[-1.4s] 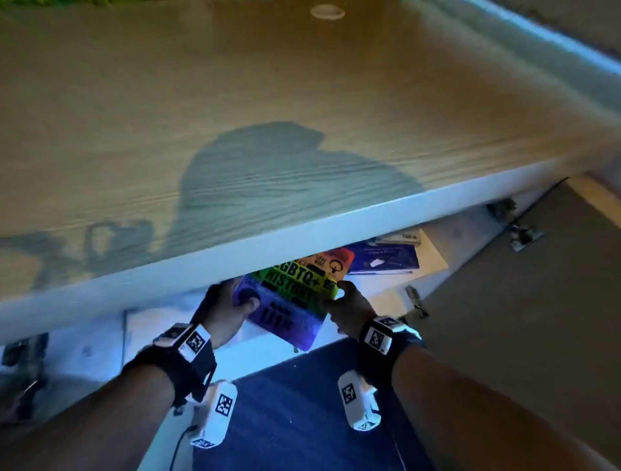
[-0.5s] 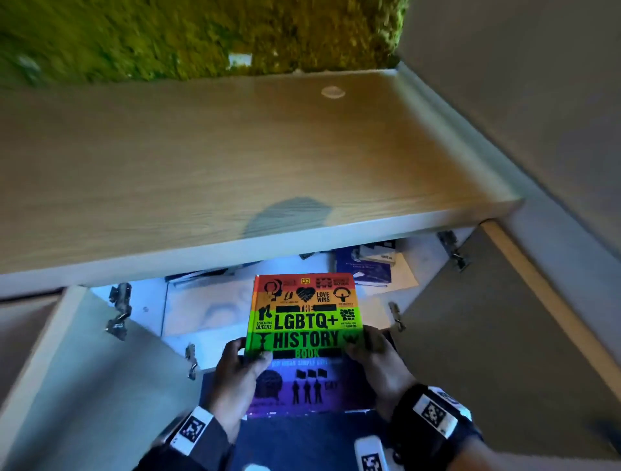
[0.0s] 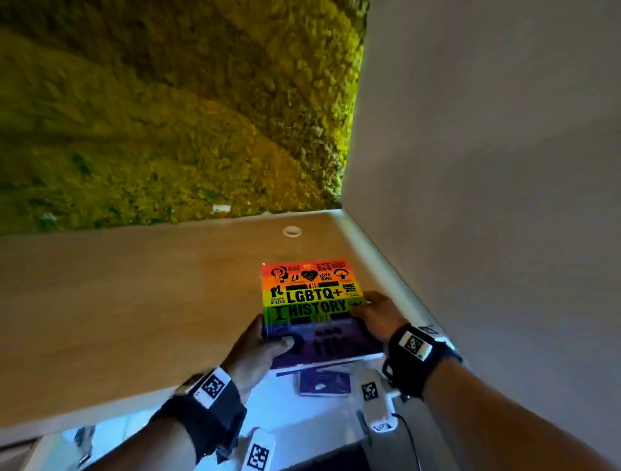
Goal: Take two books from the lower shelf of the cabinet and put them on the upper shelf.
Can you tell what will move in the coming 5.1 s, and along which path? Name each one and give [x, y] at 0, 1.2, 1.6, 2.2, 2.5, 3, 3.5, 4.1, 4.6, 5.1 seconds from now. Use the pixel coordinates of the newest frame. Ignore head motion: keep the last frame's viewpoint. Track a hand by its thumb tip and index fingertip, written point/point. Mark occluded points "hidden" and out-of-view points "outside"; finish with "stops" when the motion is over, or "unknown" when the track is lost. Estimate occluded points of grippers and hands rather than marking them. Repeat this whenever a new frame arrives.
rainbow LGBTQ+ history book: [315, 311] [347, 293] stops
blue astrology book with black-and-white paperback: [324, 382] [324, 382] [325, 380] [323, 372] [319, 380] [324, 391] [324, 426] outside [260, 307] [258, 301]
left hand: [296, 345]/[289, 324] [313, 427]/[310, 422] [314, 373]/[310, 368] [305, 346]/[304, 346] [299, 364]/[293, 362] [314, 387]/[309, 379] [319, 420]/[313, 418] outside/[307, 470] [229, 290]/[230, 291] [226, 309]/[229, 300]
right hand: [352, 312]/[350, 301] [352, 416]/[350, 418] [346, 369]/[352, 366] [346, 367]/[351, 358] [339, 367]/[341, 369] [338, 369]/[339, 368] [338, 415]/[342, 411] [371, 466]/[371, 459] [277, 284]/[281, 293] [279, 298]/[282, 296]

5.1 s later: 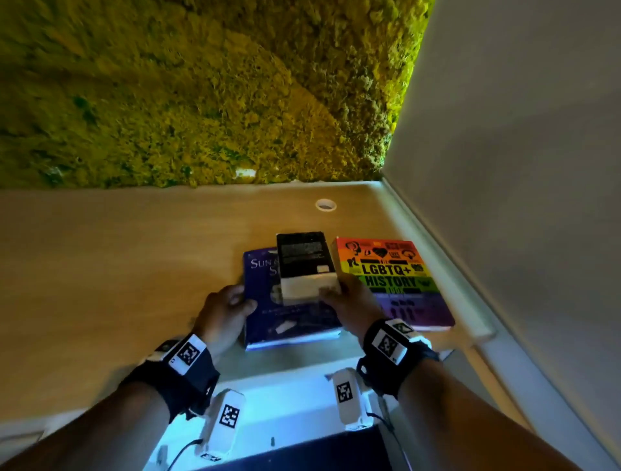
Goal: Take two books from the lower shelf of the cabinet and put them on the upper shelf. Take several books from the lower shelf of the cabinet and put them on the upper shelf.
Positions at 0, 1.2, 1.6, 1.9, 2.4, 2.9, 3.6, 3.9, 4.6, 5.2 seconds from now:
blue astrology book with black-and-white paperback: [292, 289] [292, 305] stops
light blue paperback: hidden [324, 339] [324, 358] [290, 375] [279, 390] [276, 395] [271, 437] [256, 449] [260, 437] [252, 408]
stack of thick books with yellow cover: [293, 342] [293, 342] [293, 342] [293, 342] [286, 331] [304, 347] [269, 400] [262, 409] [264, 391] [280, 397]
left hand: [255, 298]/[258, 287] [323, 369]/[316, 353] [329, 352]/[324, 348] [283, 374]/[285, 370] [271, 390]/[273, 385] [266, 400]/[269, 391] [248, 396]/[260, 384] [251, 404]/[250, 395] [247, 393]/[250, 380] [264, 408]/[267, 407]
right hand: [318, 290]/[320, 286] [344, 349]/[351, 337] [334, 359]/[338, 357] [305, 356]/[306, 359] [304, 329]/[307, 331] [316, 353]/[311, 347] [287, 415]/[279, 412] [306, 380]/[307, 396] [287, 364]/[287, 376] [287, 396]/[289, 396]

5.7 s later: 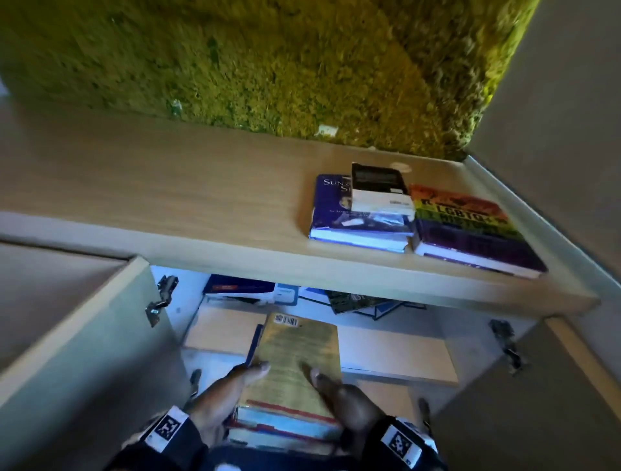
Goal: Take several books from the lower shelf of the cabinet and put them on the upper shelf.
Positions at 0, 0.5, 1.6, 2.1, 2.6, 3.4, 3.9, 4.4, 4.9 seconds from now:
light blue paperback: [254, 345] [126, 113] hidden hidden hidden hidden hidden hidden [197, 124]
stack of thick books with yellow cover: [291, 374] [237, 208] [245, 182] stops
book stack with IELTS Practice Tests cover: [244, 288] [244, 288] [244, 288] [250, 274] [259, 275] [259, 320] [227, 416] [87, 151] [104, 173]
left hand: [282, 359]/[277, 361] [172, 168]/[206, 194] [235, 314]/[241, 309] [231, 276]/[229, 283] [247, 282]/[228, 291] [241, 310]/[240, 307] [197, 424]/[192, 400] outside [68, 166]/[65, 162]
right hand: [305, 368]/[297, 382] [275, 202]/[264, 233] [277, 334]/[275, 335] [286, 289]/[292, 302] [294, 282]/[293, 299] [292, 335]/[289, 332] [301, 442]/[286, 417] [159, 157]/[171, 149] [122, 141]/[128, 141]

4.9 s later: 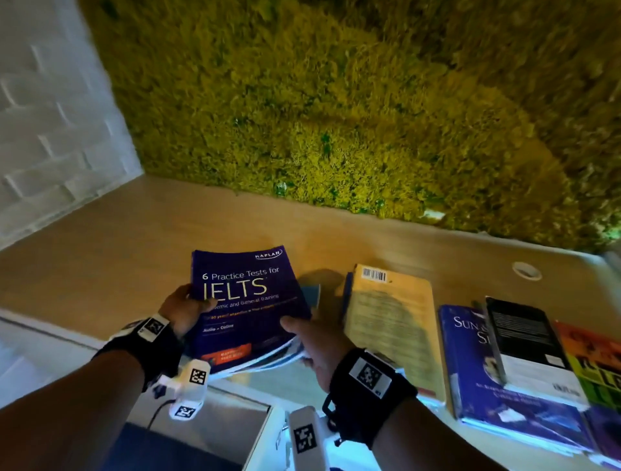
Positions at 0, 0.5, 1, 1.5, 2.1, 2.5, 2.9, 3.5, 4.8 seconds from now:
red-covered book: [364, 411] [364, 411] [364, 411] [362, 388] [372, 412] [373, 399] [379, 404] [363, 401] hidden
IELTS Prep Plus book: [428, 413] [428, 413] [428, 413] [428, 413] [428, 413] [428, 413] [428, 413] [419, 385] outside
left hand: [216, 301]/[210, 289] outside [379, 432]/[365, 408] [373, 415]/[360, 373] [392, 417]/[376, 421] [364, 380]/[342, 360] [368, 399]/[367, 377] [351, 393]/[353, 384] outside
right hand: [281, 319]/[285, 316] outside [429, 452]/[432, 440] [393, 381]/[394, 380] [390, 380]/[382, 393] [397, 393]/[393, 391] [407, 369]/[393, 376] [408, 360]/[412, 365] outside

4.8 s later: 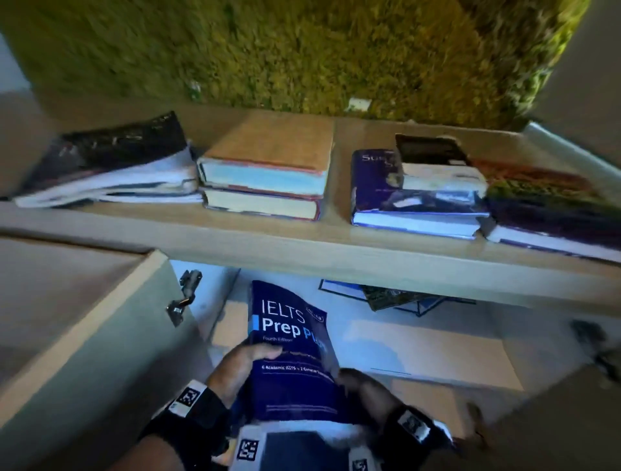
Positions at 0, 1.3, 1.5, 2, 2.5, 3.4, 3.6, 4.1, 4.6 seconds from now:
IELTS Prep Plus book: [294, 354] [73, 49] [100, 107] [105, 125] stops
stack of magazines with Bernos cover: [393, 298] [393, 298] [393, 298] [393, 298] [393, 298] [398, 280] [399, 285] [388, 317] [369, 313]
left hand: [287, 359]/[295, 349] [30, 49]/[57, 64] [67, 99]/[81, 113] [160, 189]/[174, 190] [371, 377]/[362, 351] [392, 309]/[372, 294] [398, 320]/[384, 306] [360, 323]/[350, 318] [336, 308]/[312, 303]
right hand: [329, 378]/[318, 392] [148, 81]/[158, 63] [155, 115]/[162, 102] [178, 129]/[174, 133] [417, 395]/[421, 380] [431, 289]/[433, 298] [426, 290]/[426, 305] [403, 330]/[408, 344] [429, 308]/[441, 318]

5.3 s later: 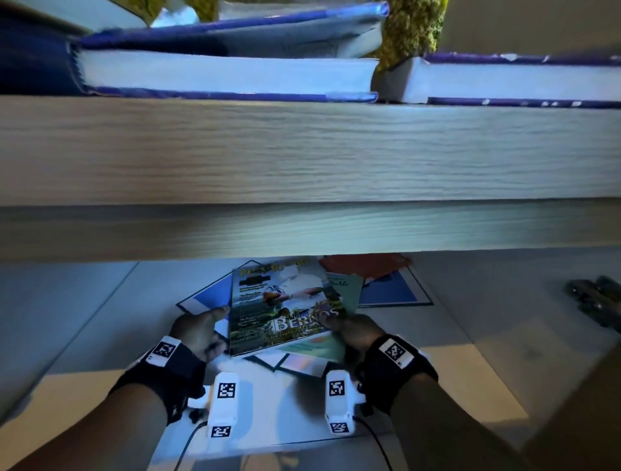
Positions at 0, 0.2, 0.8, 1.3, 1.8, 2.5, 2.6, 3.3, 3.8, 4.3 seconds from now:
stack of magazines with Bernos cover: [286, 309] [278, 318] [243, 393] [238, 399] hidden hidden hidden outside outside outside
left hand: [229, 313]/[220, 327] [222, 326]/[208, 340] [201, 360]/[197, 354] [183, 379]/[176, 370] unknown
right hand: [320, 312]/[327, 326] [309, 325]/[311, 333] [296, 422]/[305, 438] [290, 451]/[305, 423] unknown

